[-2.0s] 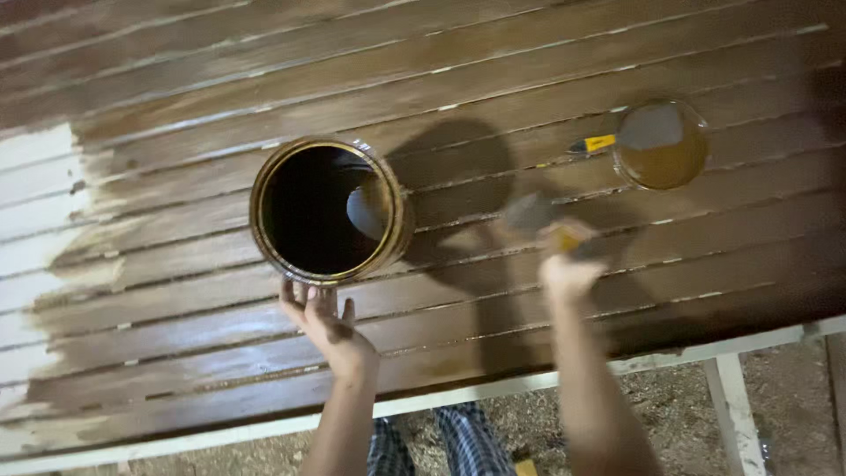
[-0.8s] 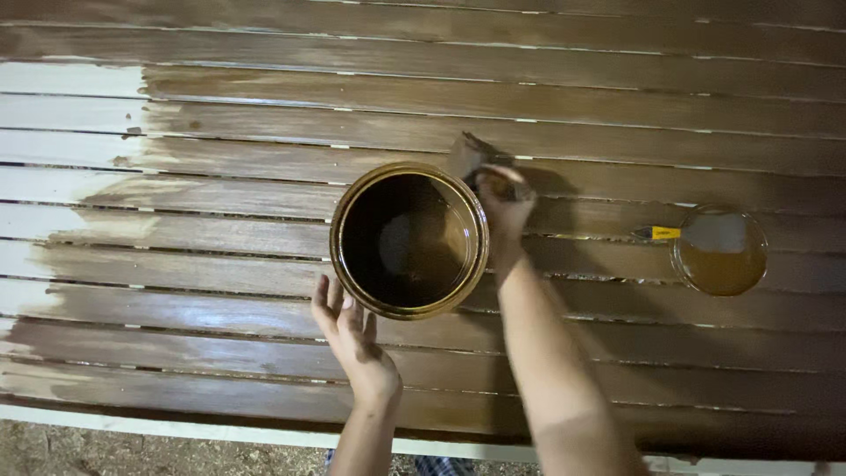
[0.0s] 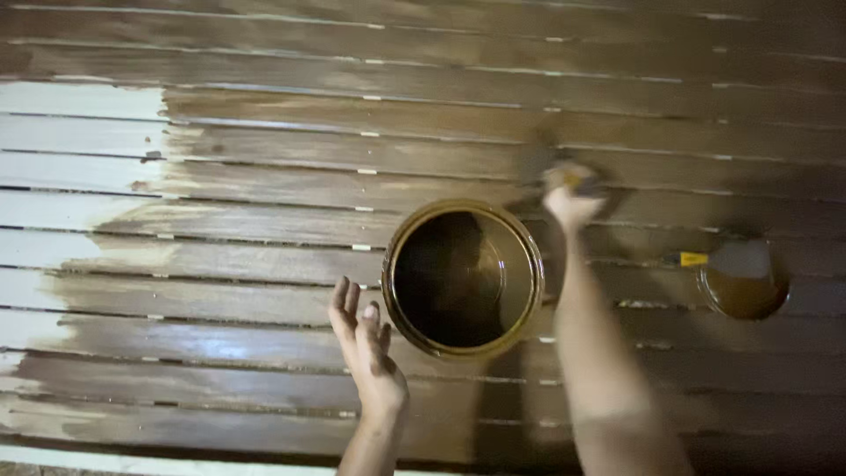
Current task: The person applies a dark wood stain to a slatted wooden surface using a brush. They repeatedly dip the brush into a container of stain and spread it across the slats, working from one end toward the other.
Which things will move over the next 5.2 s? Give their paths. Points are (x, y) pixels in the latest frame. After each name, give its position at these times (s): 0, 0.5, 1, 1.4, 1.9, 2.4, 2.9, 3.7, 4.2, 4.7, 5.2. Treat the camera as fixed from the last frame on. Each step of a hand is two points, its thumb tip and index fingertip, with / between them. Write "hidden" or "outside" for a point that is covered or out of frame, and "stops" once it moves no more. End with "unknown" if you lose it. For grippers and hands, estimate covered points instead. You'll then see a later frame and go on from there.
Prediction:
open can of wood stain: (461, 278) (466, 274) (471, 258) (478, 258) (430, 271) (107, 328) outside (98, 197) (262, 184) (250, 197) (250, 197)
wide paintbrush with yellow and black handle: (566, 177) (650, 220) (585, 360) (580, 294) (567, 230) (232, 258) outside (121, 225) (253, 227) (315, 176) (303, 240)
left hand: (363, 306)/(339, 276) (411, 289)/(384, 258) (435, 278)/(407, 248) (444, 276)/(405, 243) (395, 286)/(361, 259) (128, 345)/(83, 327) outside (91, 216)/(72, 177) (248, 197)/(221, 155) (185, 214)/(180, 182) (54, 217)/(50, 199)
right hand: (554, 153)/(586, 150) (643, 216)/(662, 225) (602, 365)/(601, 363) (585, 304)/(593, 291) (571, 235)/(582, 210) (272, 299)/(242, 242) outside (102, 235)/(164, 225) (240, 216)/(270, 227) (291, 175)/(319, 178) (298, 226)/(310, 234)

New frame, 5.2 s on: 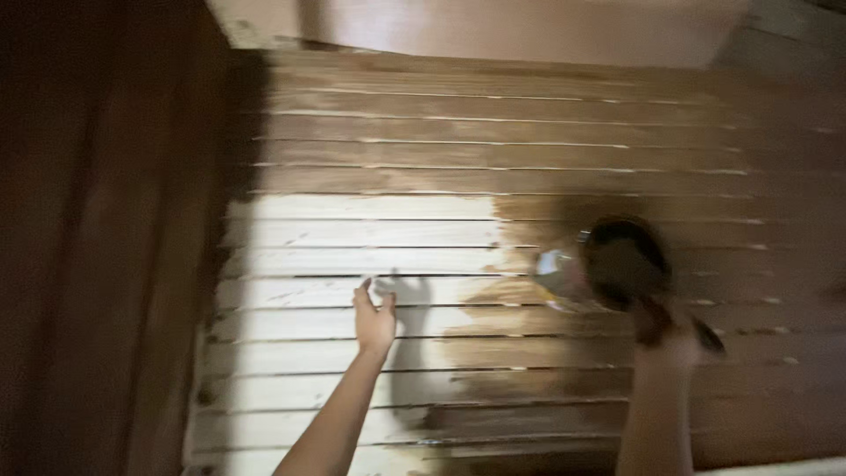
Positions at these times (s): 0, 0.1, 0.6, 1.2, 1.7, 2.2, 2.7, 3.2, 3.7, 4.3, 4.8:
wide paintbrush with yellow and black handle: (657, 301) (659, 317) (385, 229) (378, 212) (520, 226) (438, 235) (479, 230) (433, 225) (414, 182) (443, 215) (489, 190)
left hand: (391, 296)/(370, 281) (375, 305)/(353, 292) (334, 308)/(317, 282) (339, 299)/(314, 276) (331, 299)/(306, 276) (326, 299)/(308, 274) stops
right hand: (657, 292)/(655, 296) (666, 307)/(658, 310) (396, 233)/(399, 222) (378, 216)/(383, 209) (514, 233)/(518, 225) (443, 253)/(436, 245) (477, 238)/(474, 230) (437, 237)/(431, 234) (418, 192)/(422, 189) (422, 231)/(428, 217) (503, 193)/(501, 186)

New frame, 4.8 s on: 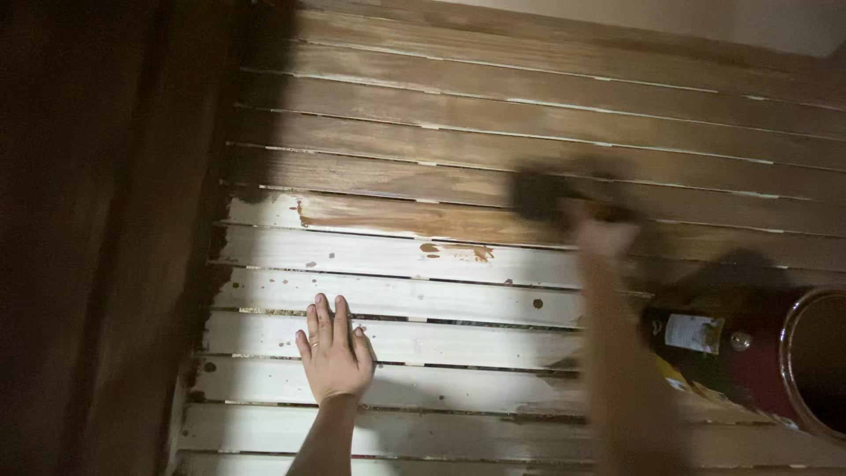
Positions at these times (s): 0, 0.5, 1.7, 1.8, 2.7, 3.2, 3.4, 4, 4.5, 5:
wide paintbrush with yellow and black handle: (568, 202) (376, 201) (315, 216) (270, 202) (489, 228) (269, 231) (360, 253) (421, 241) (346, 216) (276, 209)
left hand: (357, 332)/(337, 298) (365, 338)/(343, 303) (384, 337)/(357, 303) (383, 336)/(356, 303) (347, 323)/(311, 296) (335, 332)/(287, 313) stops
right hand: (589, 209)/(586, 199) (352, 218)/(354, 203) (311, 214)/(319, 206) (272, 204)/(278, 196) (481, 224)/(496, 214) (296, 259)/(277, 253) (371, 273)/(347, 266) (409, 256)/(404, 249) (350, 233)/(351, 215) (280, 225)/(277, 207)

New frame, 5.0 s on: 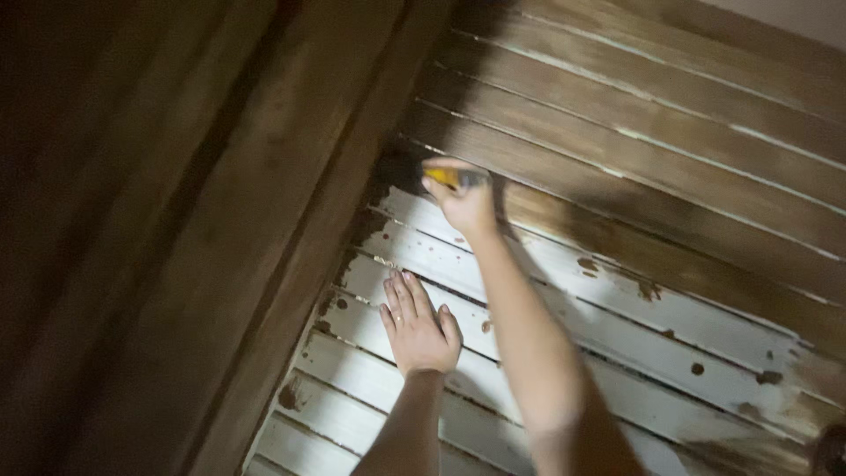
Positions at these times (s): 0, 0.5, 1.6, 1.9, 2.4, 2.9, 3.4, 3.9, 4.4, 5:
wide paintbrush with yellow and black handle: (430, 173) (755, 332) (533, 257) (527, 222) (514, 209) (610, 224) (617, 250) (516, 234) (669, 255) (549, 275)
left hand: (443, 311)/(404, 275) (437, 306)/(399, 271) (430, 306)/(392, 270) (429, 306)/(392, 270) (433, 306)/(396, 271) (438, 308)/(401, 272) (441, 310)/(404, 275) (439, 311)/(401, 275) (427, 304)/(391, 268) (412, 290)/(378, 255)
right hand: (428, 190)/(431, 172) (739, 329)/(783, 304) (518, 272)/(512, 266) (520, 223)/(519, 212) (509, 221)/(521, 214) (589, 239)/(589, 228) (617, 265)/(620, 253) (496, 237)/(500, 226) (677, 256)/(674, 247) (556, 306)/(552, 288)

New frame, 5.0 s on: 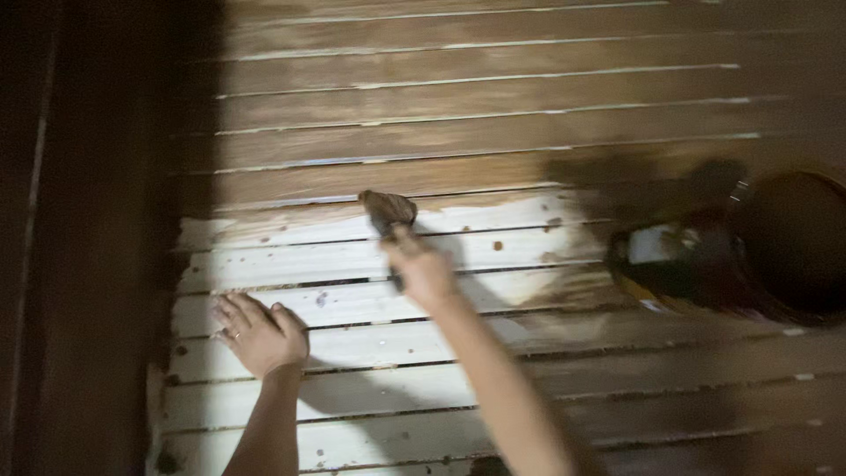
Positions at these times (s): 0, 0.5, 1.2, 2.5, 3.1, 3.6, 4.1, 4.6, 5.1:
wide paintbrush with yellow and black handle: (393, 233) (441, 255) (558, 233) (441, 204) (568, 170) (433, 241) (439, 260) (472, 294) (453, 281)
left hand: (278, 306)/(231, 291) (407, 319)/(365, 294) (407, 322)/(366, 298) (413, 321)/(374, 296) (416, 320)/(377, 293) (416, 320)/(377, 294) (415, 318)/(375, 292) (411, 312)/(371, 288) (407, 316)/(375, 280)
right hand: (412, 255)/(400, 242) (459, 269)/(460, 256) (530, 252)/(531, 254) (428, 225)/(414, 224) (555, 187)/(559, 184) (439, 247)/(427, 245) (446, 278)/(433, 268) (487, 317)/(483, 302) (458, 308)/(447, 288)

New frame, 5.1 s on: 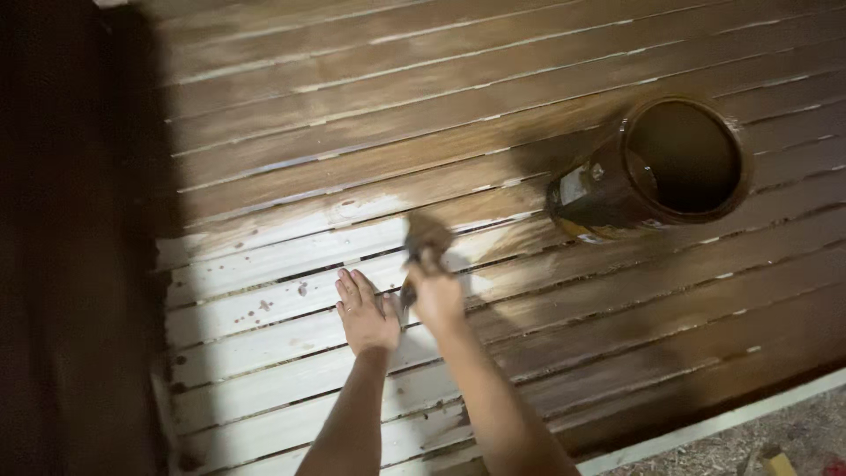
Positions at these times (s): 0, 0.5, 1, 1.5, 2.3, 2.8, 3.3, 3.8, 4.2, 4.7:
wide paintbrush with yellow and black handle: (422, 255) (530, 270) (608, 161) (743, 215) (305, 294) (546, 253) (519, 270) (517, 267) (348, 310) (506, 218)
left hand: (386, 296)/(351, 269) (434, 257)/(417, 230) (574, 253)/(557, 211) (600, 261)/(578, 216) (308, 378)/(266, 365) (323, 370)/(281, 359) (317, 367)/(274, 355) (312, 362)/(268, 350) (313, 361)/(271, 350) (319, 363)/(277, 349)
right hand: (430, 279)/(417, 262) (537, 287)/(537, 272) (600, 173)/(611, 161) (752, 215)/(747, 225) (303, 298)/(310, 284) (555, 272)/(561, 264) (519, 293)/(514, 284) (524, 291)/(518, 285) (362, 318)/(350, 320) (488, 246)/(494, 227)

